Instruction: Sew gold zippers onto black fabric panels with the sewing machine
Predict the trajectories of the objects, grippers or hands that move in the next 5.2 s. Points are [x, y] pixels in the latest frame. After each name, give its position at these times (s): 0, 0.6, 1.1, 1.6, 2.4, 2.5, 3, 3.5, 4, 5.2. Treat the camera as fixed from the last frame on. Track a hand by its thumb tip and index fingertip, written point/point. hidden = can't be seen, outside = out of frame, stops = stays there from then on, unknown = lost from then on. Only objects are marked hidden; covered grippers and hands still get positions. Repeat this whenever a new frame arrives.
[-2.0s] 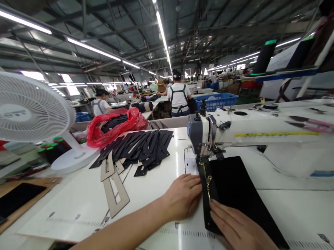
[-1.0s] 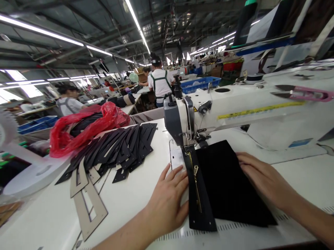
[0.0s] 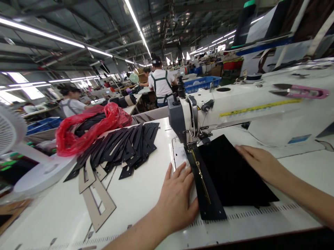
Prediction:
black fabric panel with gold zipper and trim: [225, 177] [221, 180] [223, 178] [222, 175] [217, 161] [217, 158] [213, 153] [212, 156] [214, 153] [216, 150]
left hand: [201, 194]/[201, 170] [197, 195]/[197, 168] [197, 198]/[200, 172] [198, 197]/[200, 174] [195, 180]/[198, 164] [194, 177]/[198, 163] [190, 170]/[196, 162] [190, 171]/[196, 162] [192, 172]/[199, 166] [193, 167]/[196, 168]
right hand: [236, 149]/[232, 156] [221, 159]/[217, 151] [204, 174]/[197, 167] [204, 175]/[197, 161] [201, 161]/[193, 152] [200, 159]/[193, 150] [196, 151]/[191, 151] [196, 145]/[195, 150] [206, 174]/[198, 162] [210, 166]/[196, 164]

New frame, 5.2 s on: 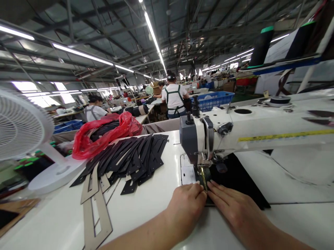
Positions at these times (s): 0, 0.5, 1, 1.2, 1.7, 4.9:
black fabric panel with gold zipper and trim: [231, 178] [229, 171] [228, 172] [226, 168] [226, 167] [249, 209]
left hand: [203, 196]/[207, 196] [201, 188]/[204, 187] [201, 187]/[204, 188] [200, 183]/[202, 184] [200, 182]/[201, 184] [198, 189]/[201, 184]
right hand: [224, 198]/[207, 191] [217, 189]/[204, 182] [221, 188]/[205, 181] [219, 181]/[204, 177] [218, 176]/[203, 175] [234, 153]/[237, 154]

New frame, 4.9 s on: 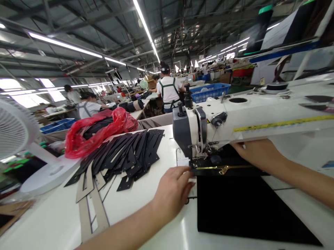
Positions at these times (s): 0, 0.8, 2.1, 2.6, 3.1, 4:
black fabric panel with gold zipper and trim: [243, 198] [242, 188] [244, 185] [240, 182] [241, 181] outside
left hand: [193, 181]/[196, 176] [192, 179]/[195, 176] [193, 171]/[198, 174] [191, 169]/[195, 172] [194, 170]/[196, 174] [228, 240]/[212, 218]
right hand: [229, 145]/[232, 145] [207, 173]/[200, 167] [204, 172]/[197, 168] [203, 169]/[197, 167] [202, 170]/[198, 165] outside/[229, 241]

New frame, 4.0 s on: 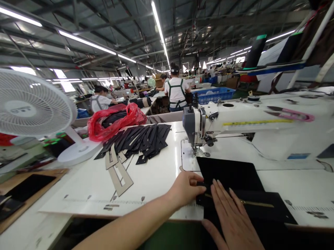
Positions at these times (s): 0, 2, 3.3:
black fabric panel with gold zipper and trim: [240, 194] [177, 211] [181, 212]
left hand: [212, 188]/[204, 182] [149, 211]/[160, 193] [146, 246]/[168, 205]
right hand: [206, 218]/[213, 187] outside/[187, 249] outside/[196, 249]

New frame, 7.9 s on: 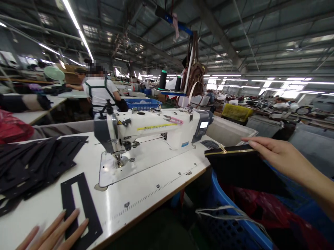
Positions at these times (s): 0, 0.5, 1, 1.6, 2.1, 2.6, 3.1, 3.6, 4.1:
black fabric panel with gold zipper: [245, 170] [156, 187] [145, 193] [142, 206] [163, 203] [155, 185] [149, 187] [147, 183] [142, 182]
right hand: [250, 143]/[241, 140] [163, 142]/[162, 140] [154, 164]/[149, 162] [166, 171]/[170, 183] [165, 173]/[168, 169] [138, 212]/[137, 221] [152, 153]/[156, 158] [145, 157]/[145, 153] [124, 185]/[123, 168]

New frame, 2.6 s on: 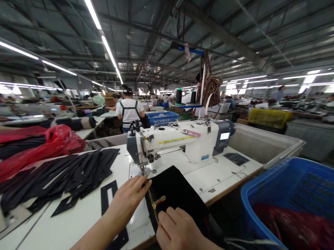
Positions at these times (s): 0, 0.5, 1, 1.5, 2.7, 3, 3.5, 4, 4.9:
black fabric panel with gold zipper: [176, 200] [171, 202] [169, 196] [164, 195] [165, 188] [168, 188] [166, 189] [167, 187] [164, 179]
slotted black trim strip with beige back: [112, 212] [112, 212] [112, 212] [109, 212] [144, 194] [147, 188] [148, 188] [146, 188] [143, 182]
left hand: [139, 189]/[153, 183] [158, 225]/[151, 184] [150, 220]/[146, 179] outside/[116, 200] [142, 190]/[146, 184] [141, 191]/[146, 183] [140, 193]/[146, 184] [142, 189]/[147, 185] [144, 183]/[147, 181]
right hand: [162, 225]/[161, 235] [172, 166]/[176, 171] [165, 169]/[165, 165] [149, 196]/[147, 179] [150, 203]/[144, 181] [149, 207]/[141, 184] [145, 205]/[142, 182] [155, 199]/[144, 183] [154, 193]/[142, 179]

